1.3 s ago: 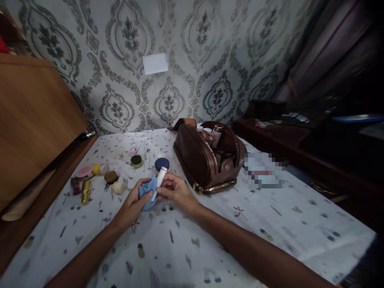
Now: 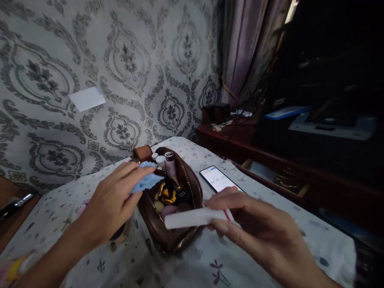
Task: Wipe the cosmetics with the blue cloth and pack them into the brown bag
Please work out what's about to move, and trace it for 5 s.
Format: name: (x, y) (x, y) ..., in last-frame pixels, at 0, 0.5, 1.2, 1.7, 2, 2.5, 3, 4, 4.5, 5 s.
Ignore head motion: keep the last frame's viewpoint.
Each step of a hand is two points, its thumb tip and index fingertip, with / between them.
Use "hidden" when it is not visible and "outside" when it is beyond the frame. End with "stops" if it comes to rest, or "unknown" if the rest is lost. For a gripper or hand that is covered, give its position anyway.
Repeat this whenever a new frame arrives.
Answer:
blue cloth: (146, 178) (130, 194) (125, 200) (123, 201) (123, 201) (124, 200) (125, 200) (127, 199) (126, 199) (127, 195)
white tube with red band: (199, 218) (196, 181) (153, 170) (140, 160) (139, 160) hidden hidden hidden hidden hidden
left hand: (138, 185)/(155, 172) (122, 205)/(139, 193) (110, 215)/(130, 197) (110, 217)/(129, 199) (112, 218)/(129, 198) (115, 219)/(130, 198) (115, 216)/(129, 197) (118, 216)/(131, 195) (116, 217)/(130, 195) (117, 213)/(130, 192)
right hand: (212, 217)/(206, 211) (211, 181)/(201, 172) (159, 165)/(159, 164) (144, 154)/(140, 156) (143, 159)/(138, 160) (143, 165)/(139, 164) (140, 174)/(141, 174) (145, 169)/(143, 171) (144, 167)/(144, 167) unknown

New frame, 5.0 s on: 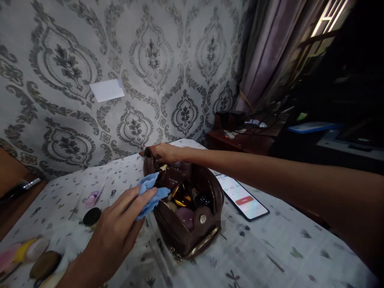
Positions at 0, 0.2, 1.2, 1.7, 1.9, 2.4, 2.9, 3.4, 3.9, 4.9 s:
blue cloth: (151, 193) (149, 194) (148, 194) (112, 252) (65, 255) outside outside (87, 261) (83, 283) outside
gold cosmetic tube: outside outside outside outside outside outside outside (109, 247) (114, 246) (114, 245)
left hand: (140, 211)/(155, 190) (138, 213)/(154, 191) (137, 212)/(150, 190) (95, 276)/(117, 241) (47, 284)/(70, 246) outside outside (98, 259)/(93, 243) (86, 262)/(92, 253) (78, 270)/(93, 272)

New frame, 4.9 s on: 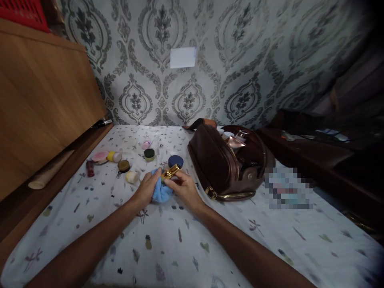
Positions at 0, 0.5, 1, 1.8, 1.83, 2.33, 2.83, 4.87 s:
blue cloth: (161, 189) (156, 175) (158, 173) (155, 172) (155, 172) (161, 172) (158, 175) (244, 169)
gold cosmetic tube: (170, 172) (172, 169) (166, 182) (163, 179) (164, 179) (164, 174) (162, 177) hidden
left hand: (163, 167)/(163, 176) (155, 164)/(155, 163) (162, 167)/(161, 164) (158, 165)/(155, 163) (158, 165)/(155, 163) (163, 167)/(163, 163) (167, 171)/(167, 170) (231, 166)/(246, 163)
right hand: (164, 180)/(163, 175) (166, 176)/(170, 179) (161, 188)/(165, 176) (163, 183)/(169, 179) (163, 183)/(169, 180) (170, 173)/(171, 172) (167, 178)/(170, 169) unknown

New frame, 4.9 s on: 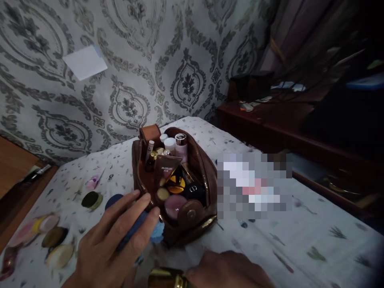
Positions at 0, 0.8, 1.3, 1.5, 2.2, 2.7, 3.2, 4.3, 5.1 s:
blue cloth: (153, 230) (164, 233) (162, 233) (159, 232) (145, 220) (144, 220) (144, 220) hidden (135, 269)
gold cosmetic tube: hidden (215, 203) (236, 189) (246, 182) (164, 175) (172, 183) (172, 184) hidden hidden
left hand: (133, 232)/(159, 213) (169, 242)/(187, 229) (165, 244)/(184, 229) (160, 242)/(182, 229) (170, 244)/(181, 228) stops

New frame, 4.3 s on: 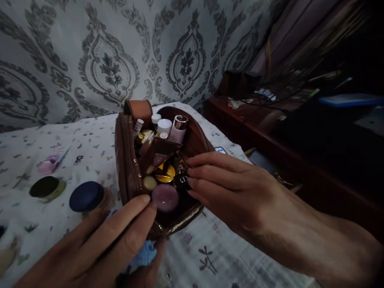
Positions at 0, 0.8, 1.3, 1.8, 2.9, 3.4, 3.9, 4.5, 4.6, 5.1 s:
blue cloth: hidden (118, 286) hidden hidden outside outside outside outside outside outside
red lip gloss bottle: hidden outside outside hidden outside (23, 270) outside (18, 279) (16, 283) outside
right hand: (197, 190)/(190, 201) (194, 201)/(178, 195) (191, 224)/(175, 199) outside outside outside/(21, 263) outside outside/(7, 286) outside/(8, 276) outside/(1, 282)

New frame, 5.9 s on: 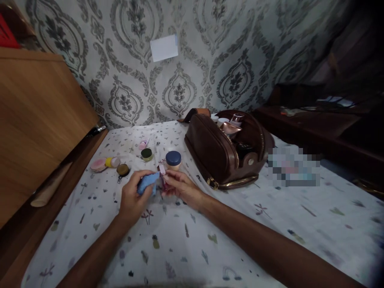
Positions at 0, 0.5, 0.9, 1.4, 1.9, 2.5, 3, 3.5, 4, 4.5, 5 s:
blue cloth: (149, 183) (157, 190) (149, 182) (158, 189) (145, 179) (159, 192) (155, 189) (145, 181) (156, 189) (157, 198) (146, 185)
red lip gloss bottle: (163, 178) (164, 175) (163, 178) (165, 173) (162, 181) (164, 174) (163, 176) (162, 180) (166, 171) (168, 170) (157, 185)
left hand: (150, 184)/(153, 174) (158, 191)/(165, 184) (150, 182)/(151, 174) (160, 190)/(165, 184) (148, 178)/(148, 171) (161, 192)/(164, 185) (158, 188)/(161, 182) (150, 180)/(150, 173) (159, 189)/(162, 183) (158, 179)/(154, 177) (148, 177)/(147, 173)
right hand: (162, 176)/(159, 176) (163, 175)/(160, 172) (163, 177)/(162, 177) (164, 172)/(162, 176) (162, 178)/(159, 179) (165, 173)/(163, 171) (164, 175)/(161, 174) (162, 178)/(158, 175) (167, 171)/(164, 169) (166, 172)/(171, 166) (163, 191)/(158, 186)

